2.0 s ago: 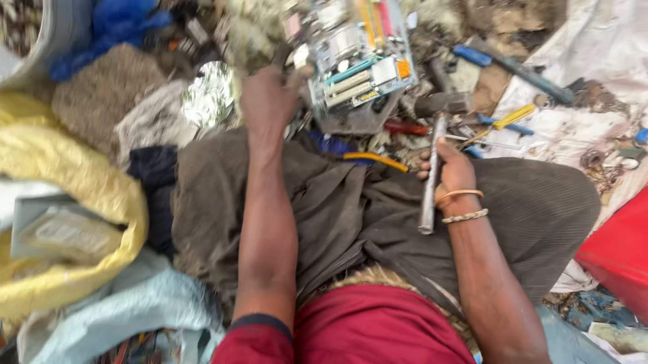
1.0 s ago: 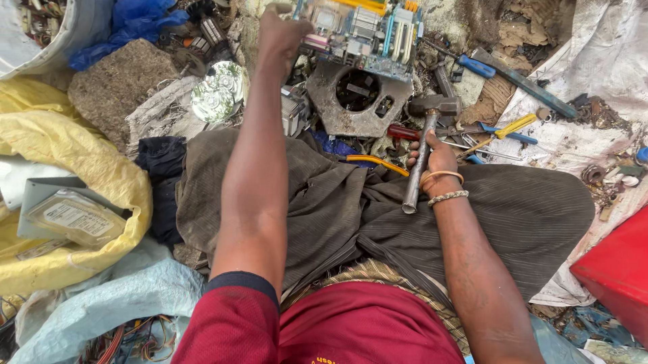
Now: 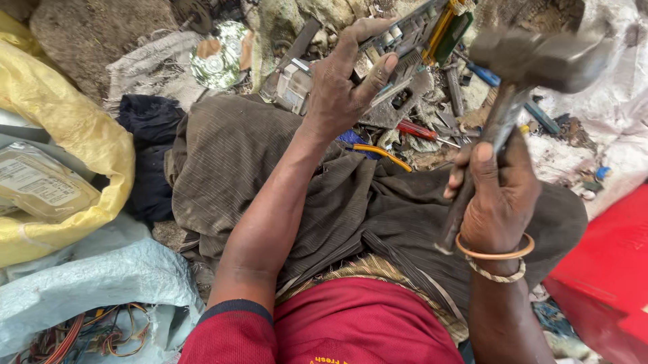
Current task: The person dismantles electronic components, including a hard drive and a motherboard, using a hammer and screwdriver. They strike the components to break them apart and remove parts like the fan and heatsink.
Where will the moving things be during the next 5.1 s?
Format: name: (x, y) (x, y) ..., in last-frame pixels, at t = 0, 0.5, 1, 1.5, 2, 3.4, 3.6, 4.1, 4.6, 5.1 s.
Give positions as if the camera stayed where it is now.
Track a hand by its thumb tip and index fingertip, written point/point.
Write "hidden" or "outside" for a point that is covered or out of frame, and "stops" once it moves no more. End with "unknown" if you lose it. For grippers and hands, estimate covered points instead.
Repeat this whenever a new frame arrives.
blue motherboard: (415, 49) (414, 49) (421, 54) (401, 46) (396, 43) (375, 64) (374, 56) (385, 47) stops
metal-handled hammer: (503, 116) (538, 117) (550, 107) (486, 135) (425, 120) (460, 111) stops
small silver heatsink: hidden hidden hidden hidden hidden (423, 165) (429, 149) (440, 131) (420, 118) (387, 164)
left hand: (389, 62)/(383, 30) (397, 70)/(383, 35) (404, 79)/(389, 40) (389, 68)/(371, 30) (373, 47)/(366, 26) (325, 15)/(304, 0) (326, 17)/(316, 14) (343, 27)/(327, 17) (351, 25)/(330, 16) (359, 26)/(335, 17)
right hand: (480, 145)/(481, 123) (515, 151)/(526, 121) (528, 148)/(522, 133) (485, 144)/(479, 135) (434, 127)/(428, 128) (417, 172)/(427, 150) (433, 154)/(434, 133) (473, 137)/(428, 129) (447, 127)/(412, 117) (393, 177)/(381, 138)

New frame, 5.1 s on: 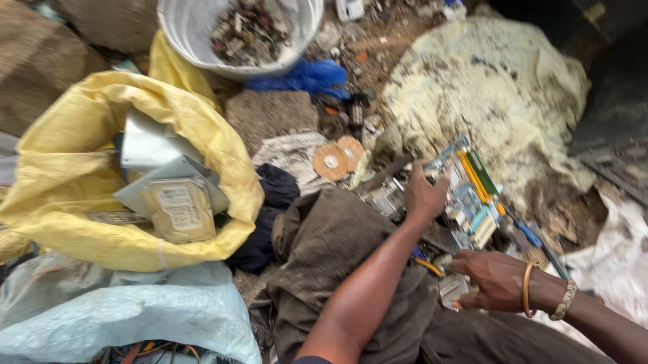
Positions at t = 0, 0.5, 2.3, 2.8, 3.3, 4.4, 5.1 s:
blue motherboard: (464, 194) (463, 172) (520, 260) (507, 320) hidden hidden hidden
small silver heatsink: (453, 289) (404, 218) hidden hidden hidden hidden hidden
CPU cooler with fan and finned heatsink: (387, 199) (387, 199) (387, 199) (387, 199) (387, 199) (387, 199) (393, 184)
left hand: (447, 175)/(428, 161) (428, 164)/(444, 172) (450, 224)/(453, 205) (421, 194)/(421, 198) (440, 232)/(440, 230) outside/(421, 363) (396, 209)/(384, 165)
right hand: (460, 304)/(449, 264) (416, 227)/(404, 189) (570, 313)/(553, 301) (564, 325)/(545, 332) outside (487, 322)/(490, 304) (477, 304)/(481, 291)

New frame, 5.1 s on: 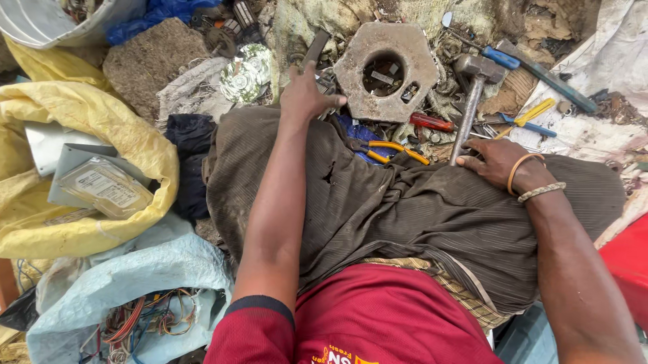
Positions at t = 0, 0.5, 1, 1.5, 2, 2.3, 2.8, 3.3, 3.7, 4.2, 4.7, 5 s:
CPU cooler with fan and finned heatsink: (313, 72) (316, 58) (363, 64) (304, 41) (312, 33) (315, 36) (338, 39) (387, 69) (414, 83) (419, 73) (416, 74) (408, 78)
small shiny metal bracket: hidden hidden hidden hidden (397, 89) (413, 101) hidden hidden hidden hidden hidden hidden
left hand: (338, 98)/(306, 56) (332, 70)/(306, 40) (365, 66)/(338, 37) (291, 38)/(282, 44) (304, 30)/(289, 32) (308, 32)/(294, 32) (324, 31)/(317, 28) (361, 49)/(385, 39) (386, 68)/(399, 57) (397, 72)/(393, 63) (384, 60)/(384, 66) (370, 66)/(374, 61)
right hand: (459, 160)/(467, 145) (490, 319)/(478, 293) (478, 193)/(482, 182) (389, 95)/(384, 98) (408, 82)/(401, 72) (418, 88)/(410, 66) (499, 9)/outside (394, 89)/(412, 55) (451, 84)/(426, 68) (444, 90)/(435, 68) (429, 93)/(445, 69) (390, 110)/(435, 67)

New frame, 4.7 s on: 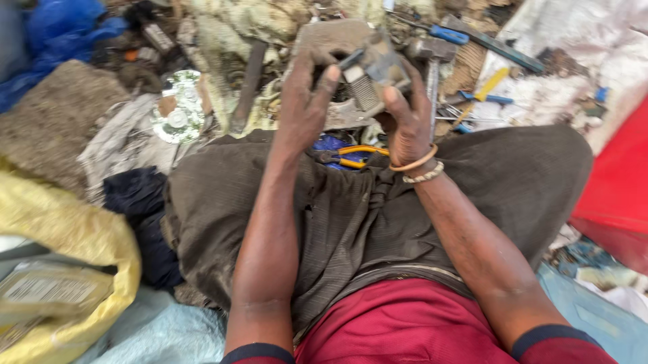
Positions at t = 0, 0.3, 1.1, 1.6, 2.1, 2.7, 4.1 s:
CPU cooler with fan and finned heatsink: (373, 76) (364, 78) (365, 93) stops
left hand: (334, 66)/(335, 70) (318, 70)/(321, 63) (333, 76)/(337, 69) (335, 75)/(340, 65) (335, 81)/(336, 63) stops
right hand: (391, 95)/(398, 60) (352, 116)/(389, 61) (347, 114)/(361, 69) (353, 113)/(373, 75) stops

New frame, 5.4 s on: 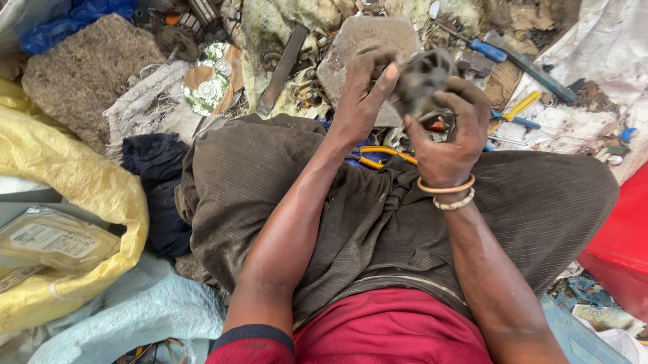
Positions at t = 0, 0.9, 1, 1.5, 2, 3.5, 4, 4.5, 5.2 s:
metal-handled hammer: (471, 79) (471, 79) (471, 79) (465, 95) (611, 76) (496, 107) (477, 125) (548, 107) (449, 119)
CPU cooler with fan and finned heatsink: (422, 83) (411, 71) (403, 70) (397, 91) (398, 82) (408, 83) (392, 80) (401, 85) (381, 56)
left hand: (393, 74)/(395, 58) (413, 122)/(393, 34) (409, 114)/(385, 37) (390, 125)/(392, 59) (390, 114)/(388, 51) (396, 113)/(395, 54) (384, 103)/(390, 53) (402, 116)/(387, 57) (395, 86)/(351, 34)
right hand: (401, 122)/(435, 91) (422, 90)/(442, 56) (424, 92)/(440, 59) (439, 122)/(454, 109) (521, 116)/(577, 90) (477, 144)/(495, 122) (456, 149)/(475, 127) (509, 145)/(519, 118) (396, 121)/(401, 106)

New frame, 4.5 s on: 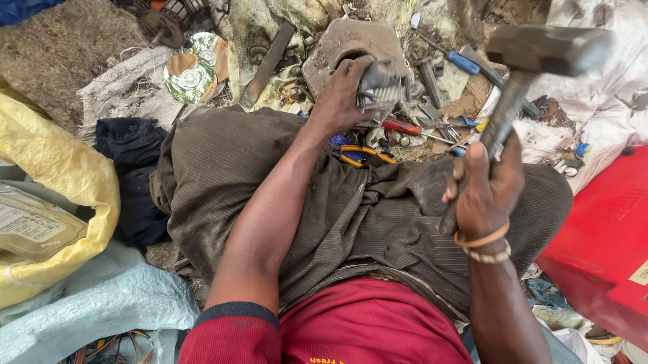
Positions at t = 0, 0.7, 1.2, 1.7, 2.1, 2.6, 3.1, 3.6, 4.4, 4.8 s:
metal-handled hammer: (511, 106) (425, 116) (425, 116) (425, 116) (425, 116) (425, 116) (425, 116) (428, 120) (441, 96) (423, 106)
CPU cooler with fan and finned heatsink: (383, 87) (365, 58) (373, 63) (388, 53) (412, 74) (416, 93) (393, 96) (371, 76) (384, 96) (390, 102)
left hand: (383, 117)/(370, 60) (377, 88)/(337, 35) (381, 97)/(349, 44) (395, 87)/(362, 31) (409, 117)/(386, 44) (392, 141)/(404, 56) (384, 88)/(370, 75) (373, 111)/(367, 50) (375, 128)/(372, 74) (377, 127)/(377, 75)
right hand: (478, 144)/(487, 121) (376, 122)/(382, 108) (416, 122)/(404, 101) (367, 120)/(382, 73) (432, 115)/(457, 90) (391, 117)/(453, 68) (420, 117)/(467, 90) (422, 127)/(420, 130) (444, 136)/(456, 112) (436, 135)/(446, 112)

